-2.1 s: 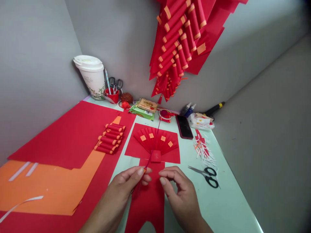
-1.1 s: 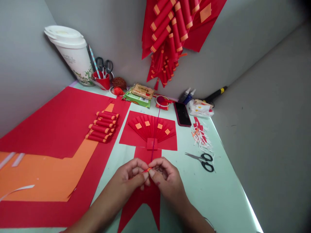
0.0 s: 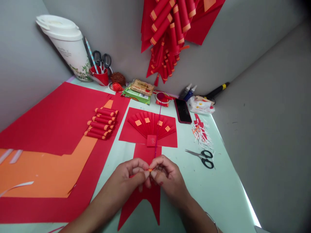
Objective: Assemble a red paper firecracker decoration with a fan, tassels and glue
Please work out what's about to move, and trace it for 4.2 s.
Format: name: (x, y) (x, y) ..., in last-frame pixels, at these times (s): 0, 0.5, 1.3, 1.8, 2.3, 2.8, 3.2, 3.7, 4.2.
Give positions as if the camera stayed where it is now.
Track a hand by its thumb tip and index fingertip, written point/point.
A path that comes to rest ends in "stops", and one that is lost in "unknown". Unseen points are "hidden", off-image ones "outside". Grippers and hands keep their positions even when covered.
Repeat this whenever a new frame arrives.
left hand: (151, 171)/(149, 174) (152, 174)/(150, 178) (151, 168)/(150, 168) (153, 166)/(150, 168) (152, 164)/(152, 170) (149, 170)/(153, 176) (149, 167)/(150, 170) (151, 165)/(152, 172) (151, 164)/(150, 170)
right hand: (152, 174)/(151, 172) (155, 175)/(152, 175) (150, 170)/(153, 170) (152, 170)/(154, 169) (152, 167)/(153, 165) (151, 166)/(155, 168) (153, 164)/(151, 165) stops

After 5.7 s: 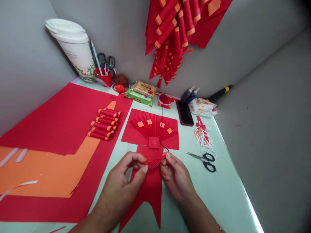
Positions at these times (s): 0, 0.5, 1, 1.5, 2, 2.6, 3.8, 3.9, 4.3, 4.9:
left hand: (145, 165)/(144, 164) (145, 163)/(145, 165) (144, 158)/(140, 162) (149, 163)/(145, 169) (150, 167)/(146, 162) (148, 165)/(148, 170) (150, 167)/(149, 170) (150, 170)/(152, 174) (153, 172)/(150, 164) (149, 170)/(151, 174)

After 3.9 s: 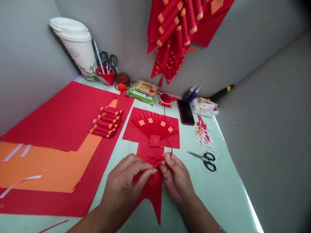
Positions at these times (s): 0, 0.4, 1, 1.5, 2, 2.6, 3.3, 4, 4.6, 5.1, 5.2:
red paper tassel with orange band on a red cord: (157, 162) (156, 162) (157, 162) (154, 163) (155, 164) (154, 165) (154, 166) (154, 176) stops
left hand: (151, 167)/(152, 171) (153, 169)/(151, 161) (149, 167)/(152, 171) (146, 162)/(146, 165) (144, 161)/(146, 159) (146, 163)/(150, 164) (147, 163)/(151, 166) (155, 169)/(154, 177) (157, 168)/(153, 171) (157, 170)/(154, 173) (158, 170)/(155, 173)
right hand: (166, 154)/(164, 157) (166, 154)/(164, 159) (166, 153)/(165, 163) (163, 154)/(163, 163) (164, 154)/(164, 164) (162, 155)/(162, 165) (163, 155)/(163, 165) (157, 170)/(157, 174) (159, 162)/(155, 163) (158, 165)/(156, 166) (158, 165)/(156, 166)

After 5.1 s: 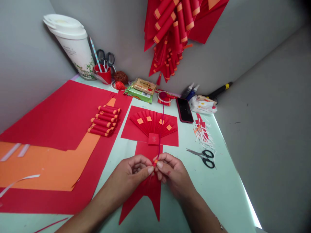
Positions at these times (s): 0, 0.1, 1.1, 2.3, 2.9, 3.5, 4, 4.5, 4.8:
red paper tassel with orange band on a red cord: (152, 172) (152, 172) (145, 169) (144, 169) (142, 165) (142, 162) stops
left hand: (156, 167)/(153, 170) (156, 167)/(153, 171) (154, 166)/(160, 163) (145, 154)/(147, 156) (141, 151)/(142, 148) (138, 150)/(141, 147) stops
right hand: (157, 163)/(155, 164) (157, 163)/(155, 164) (153, 164)/(158, 166) (153, 165)/(153, 168) (150, 174)/(151, 171) (153, 174)/(146, 167) (153, 171)/(148, 167) (154, 173)/(149, 174) (154, 173)/(149, 176)

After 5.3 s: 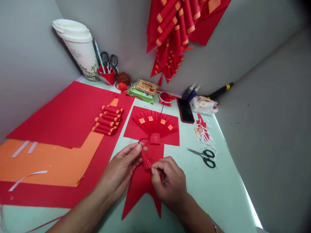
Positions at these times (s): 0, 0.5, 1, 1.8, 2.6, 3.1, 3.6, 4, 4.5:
right hand: (158, 170)/(152, 171) (159, 171)/(153, 173) (159, 168)/(154, 171) (160, 169)/(158, 170) (157, 167)/(155, 162) (157, 174)/(154, 165) stops

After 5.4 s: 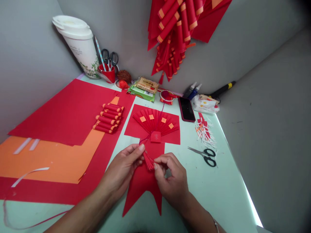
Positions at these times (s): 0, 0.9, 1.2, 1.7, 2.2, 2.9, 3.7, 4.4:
red paper tassel with orange band on a red cord: (148, 161) (147, 160) (148, 161) (147, 160) (147, 161) (148, 161) (148, 168) (154, 175)
left hand: (147, 145)/(143, 149) (146, 144)/(142, 150) (147, 145)/(142, 152) (145, 144)/(141, 151) (145, 144)/(141, 152) (146, 145)/(142, 153) (154, 156)/(149, 158) (157, 160)/(157, 165)
right hand: (159, 166)/(154, 165) (157, 172)/(153, 162) (158, 169)/(153, 164) (156, 174)/(152, 165) (155, 173)/(153, 165) (159, 168)/(153, 165) (154, 167)/(153, 164) (159, 160)/(154, 157)

